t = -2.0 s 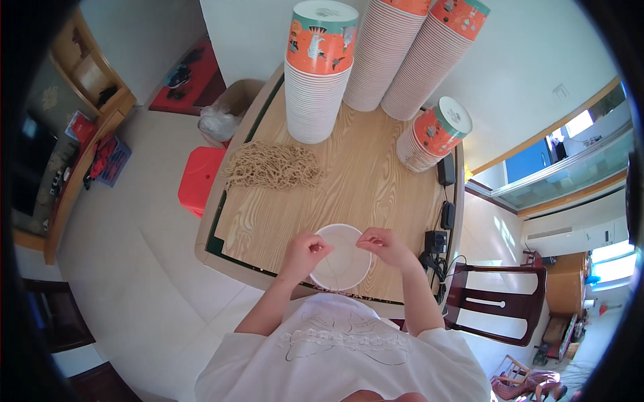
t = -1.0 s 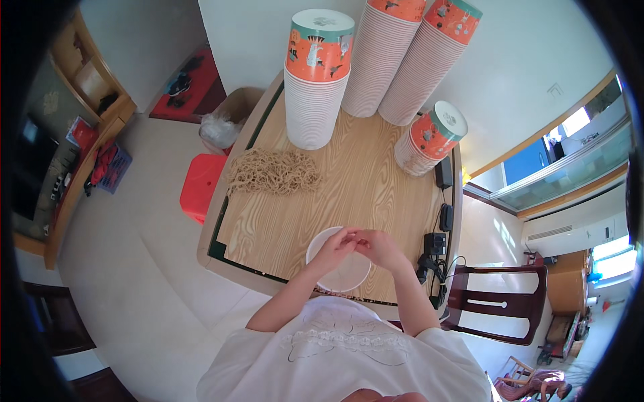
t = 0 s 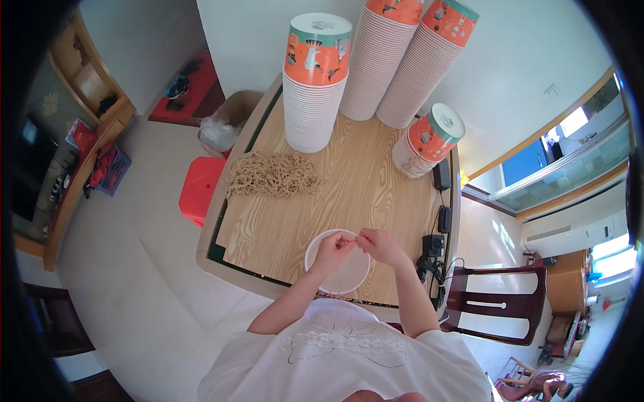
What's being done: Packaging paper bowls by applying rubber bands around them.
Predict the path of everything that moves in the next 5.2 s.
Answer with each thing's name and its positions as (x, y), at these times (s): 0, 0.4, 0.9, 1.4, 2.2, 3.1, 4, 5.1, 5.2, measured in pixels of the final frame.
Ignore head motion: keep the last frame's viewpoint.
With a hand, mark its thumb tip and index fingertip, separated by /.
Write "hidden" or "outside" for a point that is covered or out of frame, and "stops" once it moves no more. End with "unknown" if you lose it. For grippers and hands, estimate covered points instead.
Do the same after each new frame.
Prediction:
orange and green paper bowl: (338, 262) (337, 264) (335, 264) (335, 265) (331, 260) (357, 276) stops
thin tan band: (355, 241) (347, 238) (348, 240) (349, 237) (350, 237) (349, 260) (349, 271) stops
left hand: (354, 244)/(353, 243) (342, 240)/(340, 244) (341, 239)/(339, 243) (342, 237)/(340, 240) (346, 242)/(346, 241) (347, 248)/(342, 245) (352, 241)/(350, 241) (343, 245)/(350, 244) (343, 245)/(351, 243)
right hand: (360, 240)/(362, 244) (356, 242)/(356, 232) (358, 244)/(355, 235) (353, 229)/(351, 226) (349, 231)/(348, 233) (352, 235)/(354, 234) stops

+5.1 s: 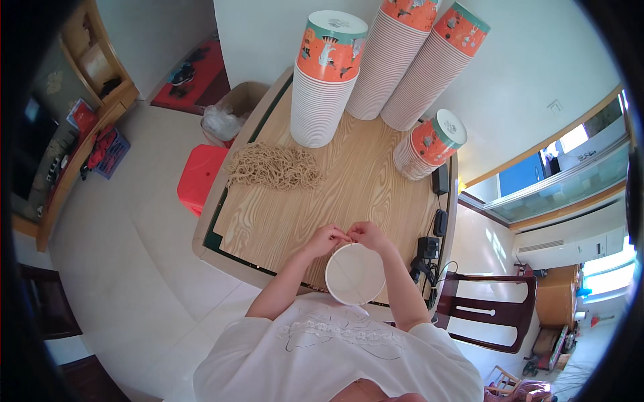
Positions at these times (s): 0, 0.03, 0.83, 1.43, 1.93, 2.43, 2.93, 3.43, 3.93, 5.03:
thin tan band: (345, 265) (345, 265) (350, 265) (350, 265) (350, 265) (350, 266) (348, 264) (350, 265) (351, 266) (362, 262)
left hand: (340, 241)/(347, 240) (340, 241)/(347, 240) (344, 236)/(345, 237) (342, 231)/(344, 233) (342, 234)/(344, 233) (342, 235)/(343, 234) (336, 238)/(335, 235) (344, 238)/(345, 238) (341, 239)/(343, 241) (344, 232)/(346, 230)
right hand: (350, 236)/(350, 236) (350, 235)/(350, 236) (353, 237)/(354, 236) (352, 234)/(355, 232) (353, 235)/(352, 232) (349, 237)/(350, 222) (350, 239)/(349, 223) (351, 239)/(350, 224) (351, 240)/(349, 226) (353, 236)/(357, 236)

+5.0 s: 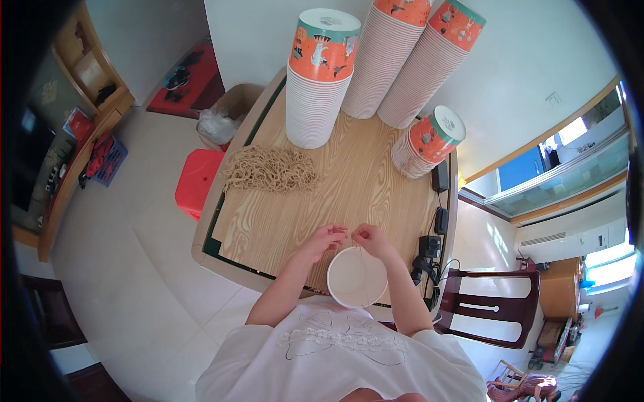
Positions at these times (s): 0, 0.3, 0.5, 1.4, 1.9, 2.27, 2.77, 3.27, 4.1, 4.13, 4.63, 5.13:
thin tan band: (362, 263) (363, 261) (364, 260) (362, 258) (359, 256) (361, 254) (356, 262) (353, 263) (353, 263) (353, 263) (355, 263) (351, 271)
right hand: (353, 238)/(357, 238) (355, 236)/(357, 235) (356, 234)/(358, 233) (356, 237)/(360, 229) (357, 232)/(359, 227) (359, 227)/(359, 223) (352, 236)/(353, 236) (352, 235)/(353, 238) (352, 236)/(352, 238) (352, 236)/(352, 239) (352, 237)/(351, 240) (356, 246)/(357, 250)

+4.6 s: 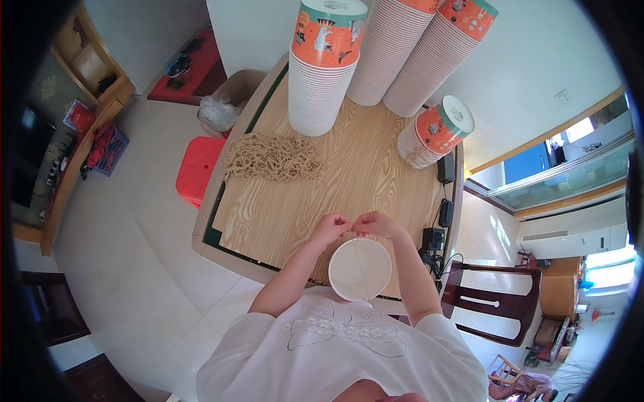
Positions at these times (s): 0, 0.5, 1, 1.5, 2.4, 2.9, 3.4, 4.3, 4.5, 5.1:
orange and green paper bowl: (359, 269) (361, 272) (360, 275) (361, 276) (362, 273) (359, 275) (337, 238) (446, 143) (487, 108) (462, 114)
thin tan band: (358, 255) (353, 262) (352, 267) (355, 269) (356, 265) hidden hidden hidden hidden hidden
left hand: (350, 227)/(349, 226) (343, 233)/(341, 230) (351, 241)/(351, 240) (352, 243)/(352, 243) (350, 237)/(350, 236) (338, 265)/(337, 243) (304, 234)/(307, 220) (422, 163)/(421, 131) (458, 122)/(459, 91) (436, 126)/(441, 102)
right hand: (356, 229)/(355, 231) (359, 238)/(360, 241) (363, 240)/(359, 236) (362, 244)/(359, 244) (363, 237)/(363, 238) (346, 271)/(343, 261) (368, 229)/(368, 222) (468, 158)/(464, 148) (505, 127)/(502, 117) (481, 128)/(480, 121)

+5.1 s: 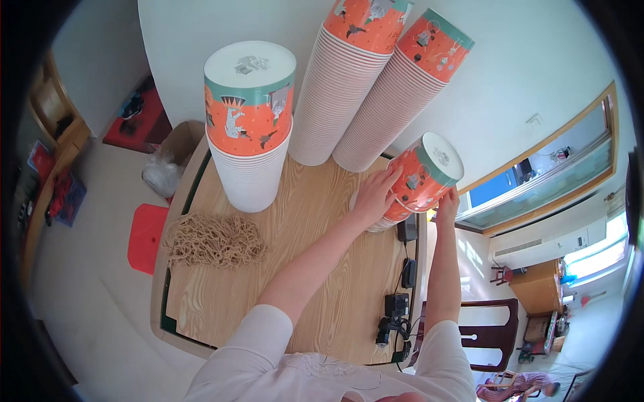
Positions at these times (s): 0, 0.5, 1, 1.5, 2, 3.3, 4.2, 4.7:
orange and green paper bowl: (425, 174) (407, 188) stops
orange and green paper bowl: (250, 97) (250, 97) (250, 97) (254, 95) (251, 78) (302, 338) stops
left hand: (394, 196)/(399, 167) (376, 210)/(383, 185) (262, 192)/(258, 186) (209, 125)/(210, 125) (202, 116)/(205, 118) (279, 324)/(283, 307) (237, 219)/(238, 219) (192, 345)/(193, 343)
right hand: (447, 185)/(446, 176) (426, 199)/(425, 192) (392, 177)/(392, 169) (297, 126)/(295, 131) (300, 113)/(297, 117) (335, 297)/(333, 295) (336, 294)/(330, 297) (341, 298)/(337, 300)

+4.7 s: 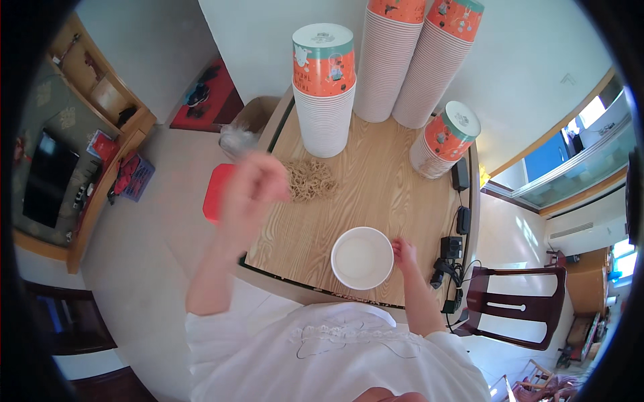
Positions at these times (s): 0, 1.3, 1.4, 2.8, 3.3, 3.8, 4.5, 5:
orange and green paper bowl: (362, 258) (362, 258) (362, 258) (362, 258) (360, 265) (349, 266) stops
thin tan band: hidden (364, 257) (367, 256) (345, 239) (364, 241) (368, 249) stops
left hand: (278, 178)/(279, 176) (363, 260)/(362, 258) (365, 261)/(364, 259) (343, 243)/(343, 244) (354, 248)/(354, 250) (362, 253)/(361, 254) stops
right hand: (399, 238)/(395, 241) (371, 257)/(372, 261) (373, 256)/(374, 261) (351, 238)/(356, 240) (377, 239)/(376, 228) (377, 249)/(375, 240) (374, 257)/(372, 252) (377, 252)/(375, 252)

